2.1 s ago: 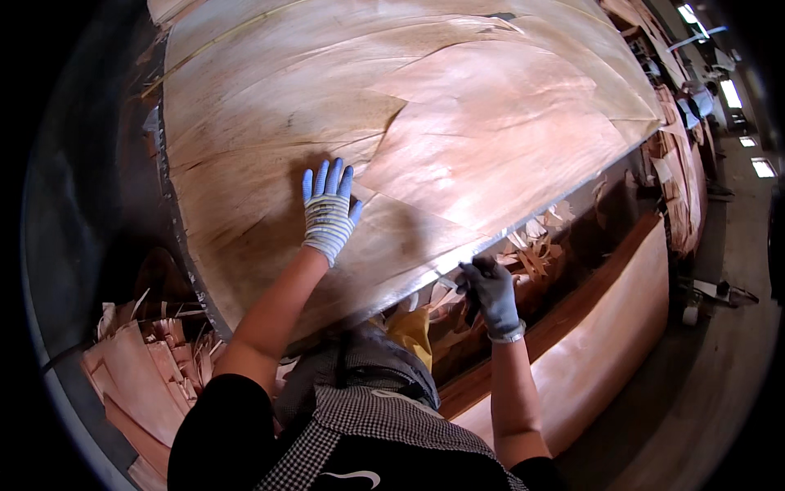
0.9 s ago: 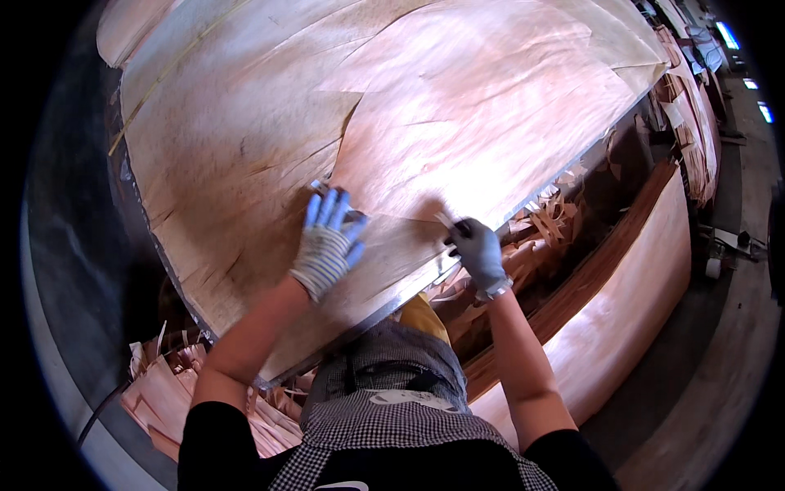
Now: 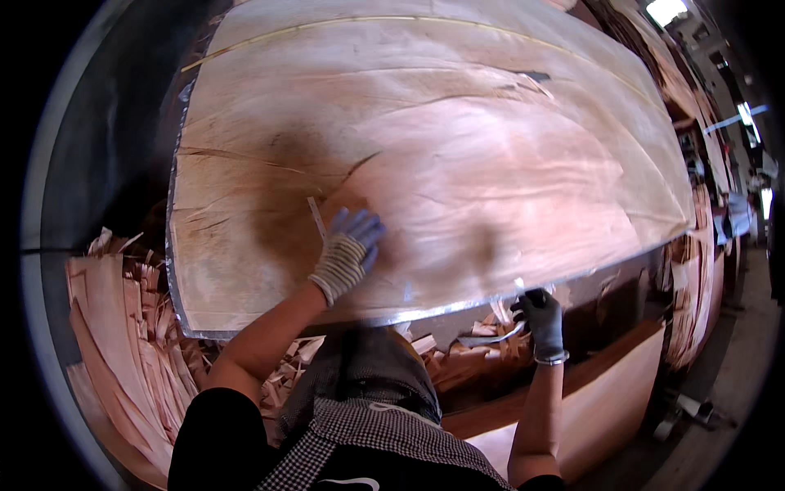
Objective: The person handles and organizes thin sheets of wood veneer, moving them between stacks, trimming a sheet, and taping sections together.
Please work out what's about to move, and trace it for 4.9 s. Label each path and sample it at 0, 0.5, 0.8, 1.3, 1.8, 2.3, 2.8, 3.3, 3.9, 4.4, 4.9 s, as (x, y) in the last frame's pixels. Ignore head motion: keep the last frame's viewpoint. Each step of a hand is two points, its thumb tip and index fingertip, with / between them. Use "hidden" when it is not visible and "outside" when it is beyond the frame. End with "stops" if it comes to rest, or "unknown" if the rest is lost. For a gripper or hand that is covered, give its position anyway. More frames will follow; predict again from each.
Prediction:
black utility knife: (535, 298) (378, 128) (421, 145) (440, 128) (505, 184) (626, 216) (635, 193) (617, 219) (601, 219) (627, 275) (634, 257)
white tape strip: (519, 288) (369, 162) (435, 199) (461, 189) (467, 177) (605, 228) (610, 222) (606, 222) (593, 243) (628, 246) (629, 243)
left hand: (372, 250)/(378, 230) (352, 145)/(350, 127) (357, 149)/(356, 133) (404, 148)/(400, 138) (408, 136)/(409, 117) (577, 169)/(582, 153) (614, 183)/(614, 175) (589, 206)/(593, 180) (592, 215)/(598, 207) (619, 243)/(628, 229) (627, 226)/(631, 222)
right hand: (519, 294)/(517, 297) (366, 136)/(370, 146) (410, 149)/(412, 157) (431, 130)/(433, 140) (491, 144)/(484, 146) (622, 190)/(618, 193) (629, 193)/(627, 195) (610, 199)/(607, 205) (601, 217)/(600, 220) (631, 250)/(628, 252) (632, 252)/(628, 253)

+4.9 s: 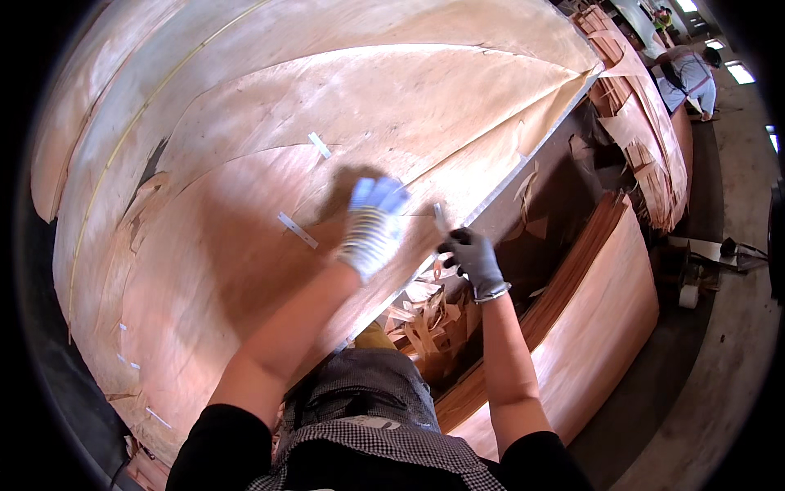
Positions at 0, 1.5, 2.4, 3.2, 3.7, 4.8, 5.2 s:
black utility knife: (461, 237) (274, 137) (184, 183) (189, 147) (180, 190) (138, 213) (150, 228)
white tape strip: (440, 221) (260, 145) (161, 150) (164, 121) (159, 161) (128, 222) (141, 240)
left hand: (398, 218)/(409, 201) (248, 182)/(243, 160) (160, 207)/(153, 192) (172, 176)/(163, 158) (142, 249)/(129, 238) (156, 258)/(145, 242) (148, 256)/(134, 252)
right hand: (451, 235)/(448, 237) (265, 150)/(271, 155) (167, 150)/(170, 152) (171, 122)/(173, 123) (165, 158)/(168, 159) (134, 223)/(139, 225) (145, 238)/(152, 240)

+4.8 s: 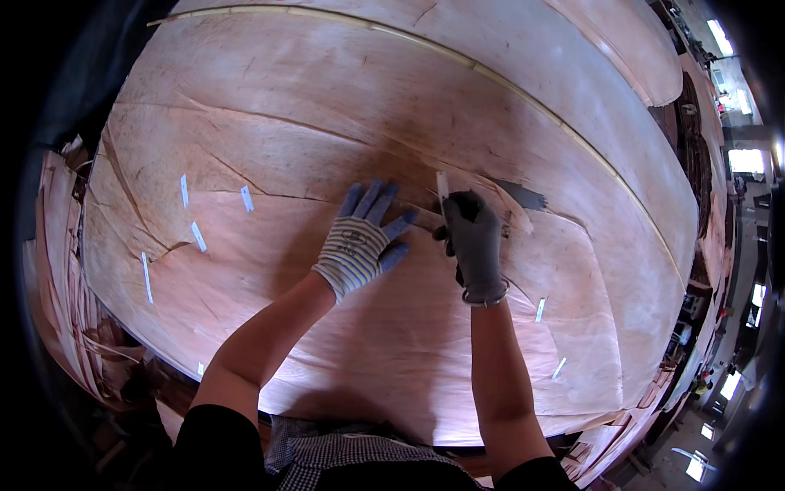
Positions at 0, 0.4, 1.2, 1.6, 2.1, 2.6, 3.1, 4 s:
black utility knife: (464, 209) (436, 216) (444, 277) (462, 286) (451, 278) (455, 234) (461, 386) (344, 397)
white tape strip: (443, 187) (410, 201) (420, 187) (442, 206) (409, 204) (425, 223) (436, 252) hidden
left hand: (403, 246)/(412, 212) (397, 228)/(384, 187) (395, 220)/(384, 174) (393, 221)/(385, 176) (382, 234)/(378, 201) (400, 245)/(403, 207) (413, 253)/(424, 224) (261, 426)/(246, 412)
right hand: (447, 202)/(441, 205) (419, 211)/(417, 219) (435, 204)/(430, 211) (454, 216)/(452, 222) (424, 213)/(426, 222) (437, 232)/(437, 240) (451, 379)/(461, 384) (338, 400)/(341, 396)

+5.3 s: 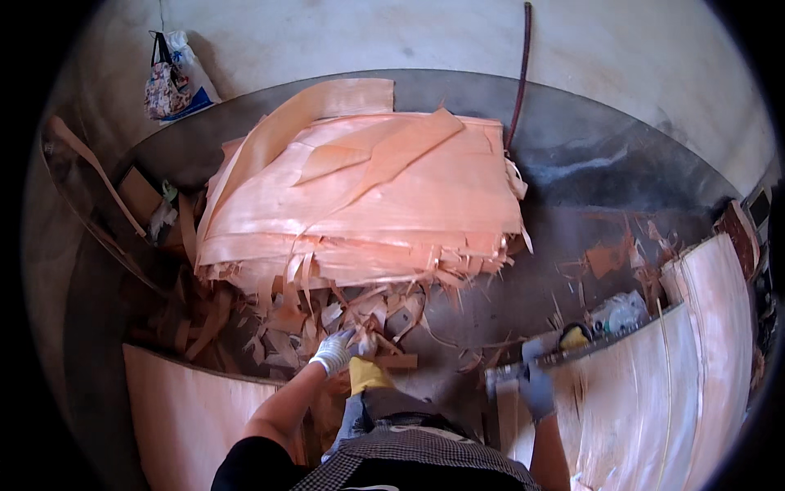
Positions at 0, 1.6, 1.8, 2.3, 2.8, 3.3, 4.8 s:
long wood veneer sheet: (280, 125) hidden hidden hidden outside outside outside
right hand: (525, 376)/(527, 371) (430, 395)/(440, 391) (426, 490)/(434, 488) outside unknown

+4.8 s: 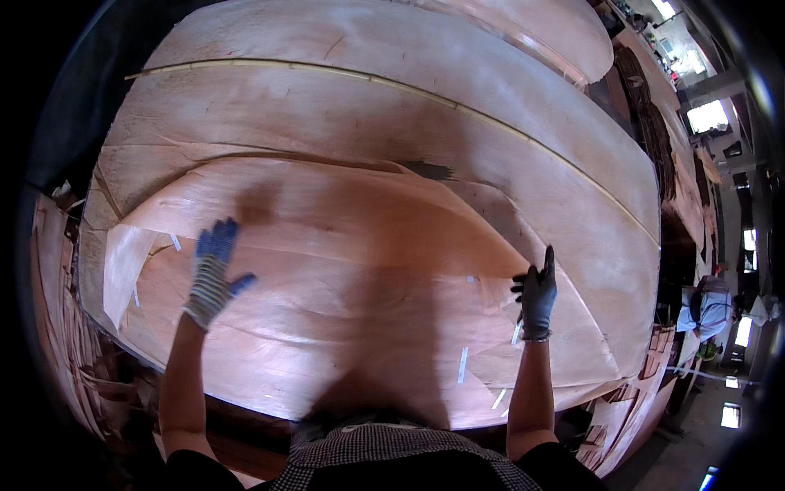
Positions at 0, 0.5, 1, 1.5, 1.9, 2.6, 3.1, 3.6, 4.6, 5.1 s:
black utility knife: (548, 264) (554, 189) (519, 245) (407, 170) (475, 166) (339, 215) (517, 199) (390, 194) (472, 172) (553, 170)
long wood veneer sheet: (343, 215) (342, 175) (331, 179) (331, 183) (304, 199) (311, 188) (354, 193) (279, 194) (363, 189) (382, 189)
left hand: (240, 272)/(222, 222) (229, 219)/(228, 210) (226, 224)/(231, 210) (377, 193)/(380, 169) (240, 183)/(225, 167) (283, 184)/(273, 157) (351, 202)/(341, 170) (314, 185)/(301, 165) (379, 184)/(379, 154) (379, 184)/(377, 153)
right hand: (529, 265)/(544, 248) (561, 145)/(554, 137) (510, 204)/(506, 202) (414, 172)/(414, 179) (462, 174)/(459, 168) (354, 222)/(355, 214) (514, 202)/(514, 196) (396, 194)/(392, 189) (478, 179)/(475, 171) (542, 182)/(551, 181)

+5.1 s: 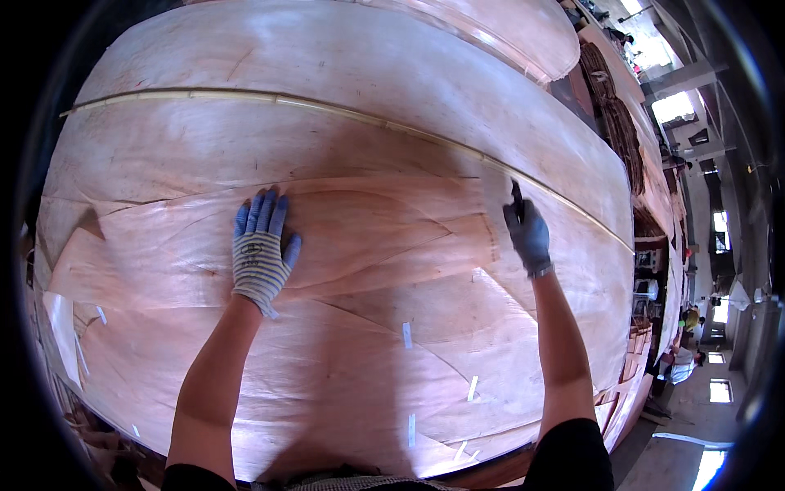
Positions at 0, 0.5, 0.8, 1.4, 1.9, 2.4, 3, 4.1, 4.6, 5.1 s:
black utility knife: (516, 196) (480, 168) (486, 181) (510, 346) (509, 462) hidden (597, 452) (191, 241) (368, 256) (361, 186)
long wood veneer sheet: (300, 239) (282, 240) (289, 239) (384, 458) (320, 426) (201, 362) stops
trimmed veneer patch: hidden hidden hidden (349, 226) (317, 231) stops
white tape strip: hidden hidden hidden hidden (742, 327) (718, 366) (570, 393) (206, 312) (349, 260) (351, 252)
left hand: (293, 237)/(286, 200) (296, 241)/(281, 218) (301, 236)/(288, 218) (300, 218)/(286, 208) (302, 461)/(312, 441) outside outside (179, 278)/(181, 256) (189, 254)/(192, 227) (328, 221)/(336, 191)
right hand: (502, 212)/(513, 209) (470, 190)/(480, 176) (483, 196)/(491, 189) outside (509, 462)/(515, 452) unknown

